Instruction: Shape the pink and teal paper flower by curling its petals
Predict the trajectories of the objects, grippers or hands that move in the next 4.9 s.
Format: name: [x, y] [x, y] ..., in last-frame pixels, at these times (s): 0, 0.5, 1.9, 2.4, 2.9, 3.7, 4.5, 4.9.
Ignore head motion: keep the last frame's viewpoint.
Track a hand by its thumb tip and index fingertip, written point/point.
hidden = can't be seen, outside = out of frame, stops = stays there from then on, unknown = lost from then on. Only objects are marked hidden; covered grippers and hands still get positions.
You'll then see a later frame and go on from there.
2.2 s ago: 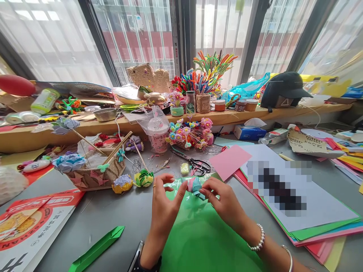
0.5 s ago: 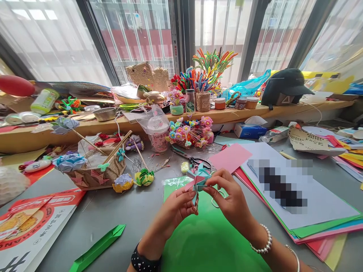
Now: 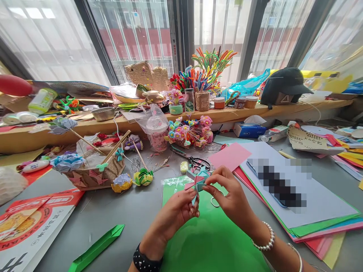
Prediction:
pink and teal paper flower: [200, 181] [200, 179] [193, 181] [189, 195] [191, 191] [192, 194] [189, 185] [189, 185]
left hand: [198, 191]/[198, 199] [199, 192]/[201, 194] [189, 187]/[186, 199] [184, 192]/[183, 193] [192, 202]/[188, 182] [197, 201]/[196, 186] [195, 190]/[191, 178] [194, 191]/[188, 171]
right hand: [205, 185]/[205, 188] [203, 186]/[205, 187] [207, 185]/[203, 175] [196, 200]/[202, 196] [200, 198]/[200, 197] [198, 197]/[200, 199] [200, 186]/[198, 187] [197, 197]/[194, 190]

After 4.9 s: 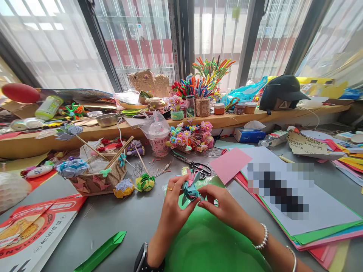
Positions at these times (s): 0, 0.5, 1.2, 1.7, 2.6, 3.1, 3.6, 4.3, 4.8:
pink and teal paper flower: [191, 190] [189, 192] [188, 193] [186, 196] [186, 199] stops
small silver scissors: hidden hidden [205, 191] [209, 190] hidden hidden [216, 191] stops
left hand: [196, 196]/[190, 176] [195, 197]/[190, 182] [195, 195]/[191, 185] [191, 209]/[188, 185] [164, 193]/[164, 193] [164, 194]/[163, 191] [164, 194]/[163, 191] [152, 174]/[154, 177] [146, 158]/[144, 154]
right hand: [199, 202]/[196, 196] [201, 202]/[197, 202] [201, 204]/[202, 209] [213, 195]/[210, 195] [182, 176]/[182, 171] [169, 177]/[168, 173] [173, 170]/[172, 168] [210, 181]/[207, 187] [210, 186]/[208, 194]

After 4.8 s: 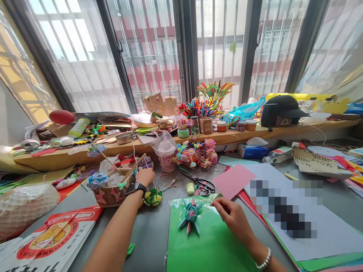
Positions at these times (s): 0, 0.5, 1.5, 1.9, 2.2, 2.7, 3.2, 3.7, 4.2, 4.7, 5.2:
wooden stick: [133, 168] [133, 168] [133, 168] [133, 168] [133, 168] [133, 168] [135, 165] [111, 159] [168, 203] [199, 195] [217, 187]
pink square paper sheet: [234, 181] [234, 181] [238, 176] stops
left hand: [156, 173]/[154, 169] [157, 171]/[155, 168] [163, 178]/[166, 174] [189, 228]/[196, 217] [179, 229]/[188, 222] [137, 176]/[135, 169] [135, 167]/[135, 168] [113, 154]/[109, 153] [156, 200]/[156, 198] [191, 215]/[191, 210] [194, 221]/[195, 218]
right hand: [213, 202]/[213, 211] [210, 205]/[210, 215] [229, 202]/[226, 189] [228, 198]/[223, 196] [226, 200]/[221, 201] [225, 200]/[221, 201] [225, 201]/[220, 201] [225, 201]/[220, 202] [214, 221]/[207, 211] [214, 210]/[216, 217] [223, 196]/[218, 195]

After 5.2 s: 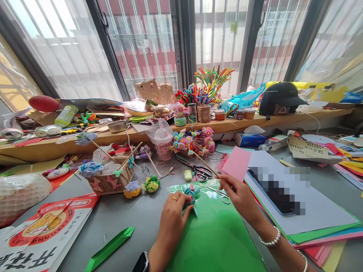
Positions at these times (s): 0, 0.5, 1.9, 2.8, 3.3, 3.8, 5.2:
pink and teal paper flower: [190, 196] [194, 200] [195, 195] [198, 202] [195, 211] [198, 209] [195, 199]
wooden stick: [214, 173] [204, 202] [207, 200] [222, 194] [229, 198] [231, 197] [223, 193]
left hand: [191, 205]/[192, 203] [193, 204]/[192, 199] [185, 198]/[186, 198] [194, 208]/[194, 211] [193, 204]/[198, 195] [196, 207]/[189, 210] [187, 197]/[189, 196]
right hand: [220, 181]/[215, 180] [204, 201]/[202, 205] [203, 198]/[198, 199] [210, 190]/[207, 193] [211, 192]/[207, 191] [212, 191]/[208, 190] [208, 198]/[207, 199]

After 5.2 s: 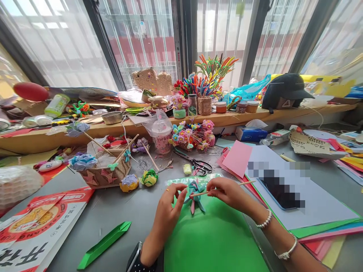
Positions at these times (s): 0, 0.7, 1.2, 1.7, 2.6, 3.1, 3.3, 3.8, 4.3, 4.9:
wooden stick: [223, 188] [218, 187] [221, 191] [221, 193] [219, 193] [215, 196] [212, 197] stops
left hand: [186, 192]/[188, 190] [191, 196]/[191, 199] [195, 200]/[197, 198] [193, 201]/[196, 200] [192, 196]/[191, 209] [184, 195]/[182, 206] [180, 199]/[177, 209] [185, 200]/[186, 201] [190, 199]/[194, 198] [191, 201]/[197, 201]
right hand: [207, 193]/[207, 194] [199, 195]/[198, 196] [200, 197]/[200, 199] [201, 199]/[199, 200] [200, 198]/[198, 201] [202, 200]/[199, 199] [200, 201]/[198, 199] [199, 200]/[197, 201] stops

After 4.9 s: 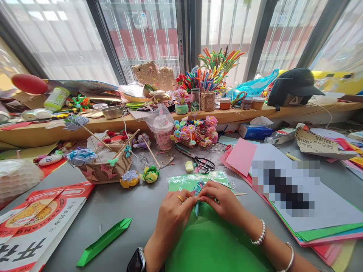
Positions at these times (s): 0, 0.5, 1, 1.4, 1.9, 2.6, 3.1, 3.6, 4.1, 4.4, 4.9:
pink and teal paper flower: [199, 191] [199, 192] [199, 192] [200, 192] [200, 190] [200, 188] [201, 189] [203, 196] [198, 205] stops
wooden stick: [213, 197] [215, 197] [214, 199] [215, 199] [218, 198] [219, 199] [221, 201] [212, 194] [211, 201] [211, 200] [213, 199]
left hand: [193, 200]/[199, 200] [194, 201]/[197, 201] [194, 205]/[200, 202] [195, 206]/[200, 203] [195, 202]/[198, 201] [194, 203]/[199, 201] [191, 199]/[197, 194] [191, 206]/[191, 180] [202, 217]/[201, 191] [202, 214]/[202, 193] [202, 216]/[199, 188]
right hand: [201, 197]/[198, 201] [200, 199]/[198, 201] [200, 198]/[199, 203] [200, 201]/[199, 204] [202, 201]/[200, 203] [202, 200]/[201, 203] [203, 198]/[202, 201] [209, 193]/[209, 199] [206, 198]/[208, 204] [206, 197]/[207, 201] [210, 198]/[205, 200]

